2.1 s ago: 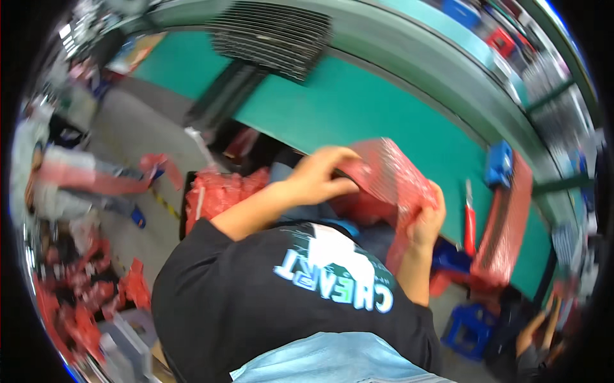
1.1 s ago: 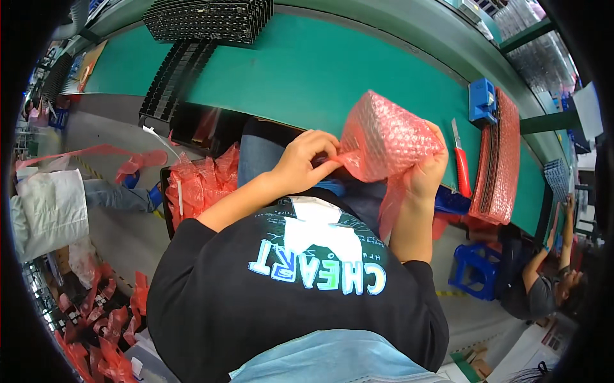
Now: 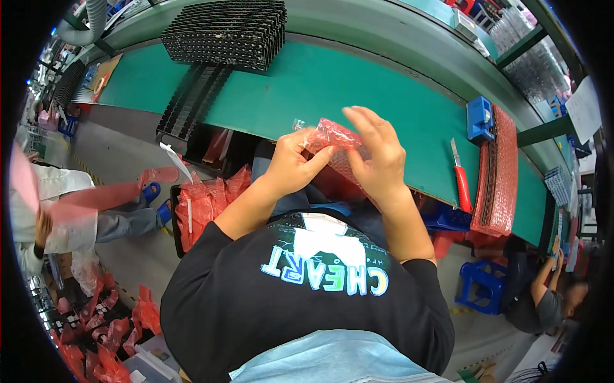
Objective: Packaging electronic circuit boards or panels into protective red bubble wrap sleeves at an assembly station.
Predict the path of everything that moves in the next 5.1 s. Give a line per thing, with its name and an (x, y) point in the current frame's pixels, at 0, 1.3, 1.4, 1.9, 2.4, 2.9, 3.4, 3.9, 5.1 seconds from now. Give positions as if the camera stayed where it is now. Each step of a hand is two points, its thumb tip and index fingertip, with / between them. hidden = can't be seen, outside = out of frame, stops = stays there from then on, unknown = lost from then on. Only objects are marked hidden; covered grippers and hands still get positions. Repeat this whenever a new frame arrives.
red bubble wrap strip: (334, 144) (336, 80) (348, 82) (303, 95) (302, 83) (351, 140) (338, 134) (356, 115) (348, 119)
left hand: (329, 151)/(330, 148) (272, 31)/(260, 6) (339, 102)/(301, 49) (259, 47)/(238, 19) (280, 84)/(286, 54) (352, 129)/(356, 105) (305, 174)/(305, 159) (355, 155)/(355, 144) (348, 152)/(351, 138)
right hand: (360, 128)/(356, 123) (350, 128)/(346, 125) (357, 123)/(352, 121) (363, 184)/(360, 168) (311, 206)/(307, 195) (354, 150)/(362, 132) (367, 135)/(370, 116) (371, 136)/(372, 117) (346, 83)/(345, 72)

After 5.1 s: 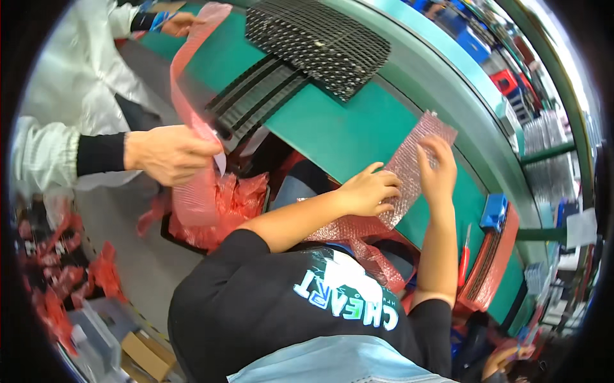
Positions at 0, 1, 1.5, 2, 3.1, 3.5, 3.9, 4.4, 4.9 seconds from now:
red bubble wrap strip: (403, 182) (371, 226) (386, 215) (385, 218) (383, 220) (382, 220) (382, 222) (387, 215) (350, 229)
black circuit board: hidden hidden hidden (324, 33) (324, 32) (321, 32) (323, 31) (420, 65) (401, 146)
left hand: (388, 208)/(396, 197) (390, 205)/(397, 192) (390, 205)/(398, 195) (391, 205)/(398, 195) (392, 204)/(397, 195) (391, 204)/(397, 195) (391, 203)/(396, 195) (394, 199)/(397, 192) (386, 158)/(395, 156)
right hand: (417, 151)/(421, 142) (356, 86)/(363, 70) (381, 70)/(385, 58) (376, 73)/(379, 58) (381, 71)/(380, 57) (375, 67)/(374, 58) (380, 56)/(379, 52) (463, 147)/(457, 142) (426, 218)/(418, 214)

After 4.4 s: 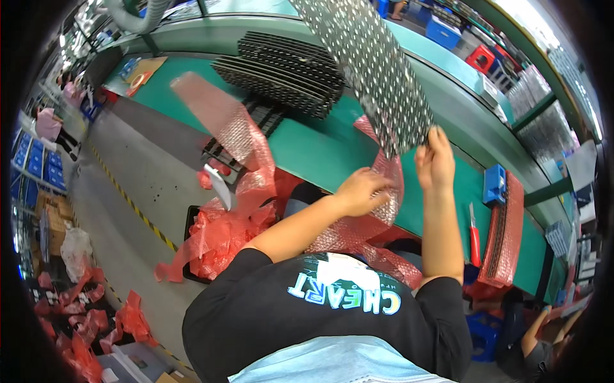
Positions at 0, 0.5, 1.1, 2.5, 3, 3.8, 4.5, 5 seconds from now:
red bubble wrap strip: (382, 213) (350, 234) (373, 194) (382, 259) (386, 259) (388, 260) stops
black circuit board: (374, 67) (381, 146) (359, 156) (384, 190) (389, 189) (387, 182) (389, 187) (392, 188)
left hand: (386, 197)/(389, 190) (369, 161)/(378, 158) (327, 190)/(338, 164) (376, 201)/(381, 185) (377, 202)/(388, 174) (379, 227)/(395, 202) (384, 234)/(403, 211) (386, 233)/(402, 199)
right hand: (435, 129)/(429, 126) (420, 206)/(412, 205) (398, 135)/(402, 124) (430, 133)/(426, 129) (430, 135)/(428, 132) stops

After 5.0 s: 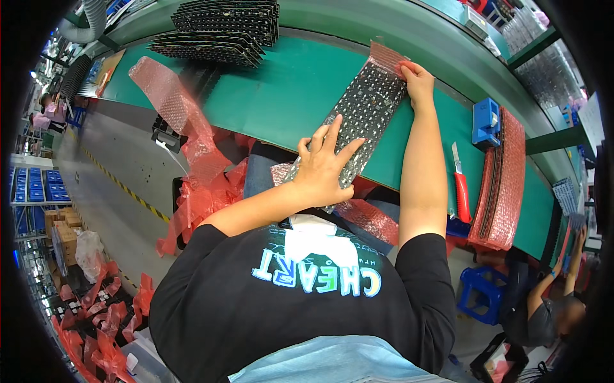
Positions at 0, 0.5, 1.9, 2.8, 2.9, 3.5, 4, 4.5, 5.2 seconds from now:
red bubble wrap strip: (363, 214) (364, 213) (366, 215) (369, 216) (368, 214) (361, 211) (327, 196) (315, 191) (317, 185)
black circuit board: (353, 129) (356, 127) (359, 127) (362, 134) (355, 137) (372, 126) (386, 125) (382, 122) (417, 92)
left hand: (346, 182)/(359, 141) (350, 182)/(359, 146) (355, 181)/(359, 144) (359, 174)/(355, 149) (315, 163)/(315, 157) (314, 181)/(320, 173) (315, 178)/(322, 170) (306, 178)/(314, 164) (292, 213)/(298, 212)
right hand: (403, 67)/(400, 64) (404, 67)/(400, 63) (406, 69)/(403, 64) (387, 76)/(397, 76) (386, 75)/(395, 74) (407, 67)/(407, 61) (431, 70)/(426, 59) (429, 68)/(421, 52) (474, 42)/(467, 24)

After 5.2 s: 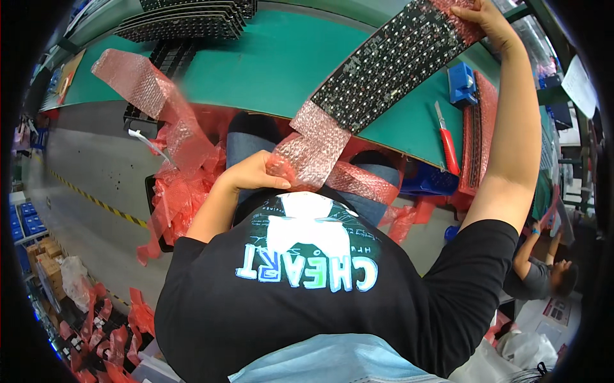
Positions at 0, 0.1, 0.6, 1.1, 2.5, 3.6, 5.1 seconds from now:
red bubble wrap strip: (313, 151) (316, 143) (350, 101) (307, 70) (360, 82) (350, 90) (326, 146)
black circuit board: (395, 59) (408, 49) (445, 10) outside (366, 76) (355, 81) (355, 81)
left hand: (288, 185)/(293, 183) (290, 181)/(295, 180) (322, 154)/(325, 151) (261, 101)/(280, 63) (313, 167)/(319, 153) (298, 166)/(301, 156) (211, 12)/(208, 30)
right hand: (453, 15)/outside (468, 7)/outside (514, 1)/outside unknown

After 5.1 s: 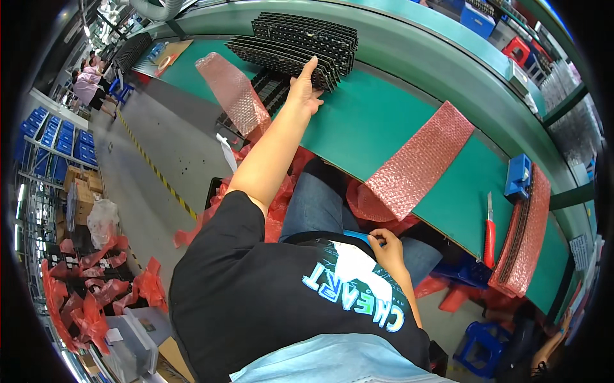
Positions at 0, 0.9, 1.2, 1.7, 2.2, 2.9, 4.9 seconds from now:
red bubble wrap strip: (417, 165) (417, 165) (417, 165) (417, 165) (417, 165) (417, 165) (476, 179)
black circuit board: (278, 65) (433, 164) (436, 152) (425, 165) (423, 163) (421, 161) hidden
left hand: (315, 59)/(309, 73) (380, 186)/(417, 186) (376, 181)/(382, 173) (376, 194)/(378, 178) (374, 195)/(377, 180) (374, 194)/(376, 184) (327, 196)/(326, 192)
right hand: (370, 240)/(372, 236) (469, 157)/(459, 148) (465, 143)/(464, 140) (455, 153)/(463, 151) (453, 157)/(466, 157) (461, 134)/(472, 138) unknown

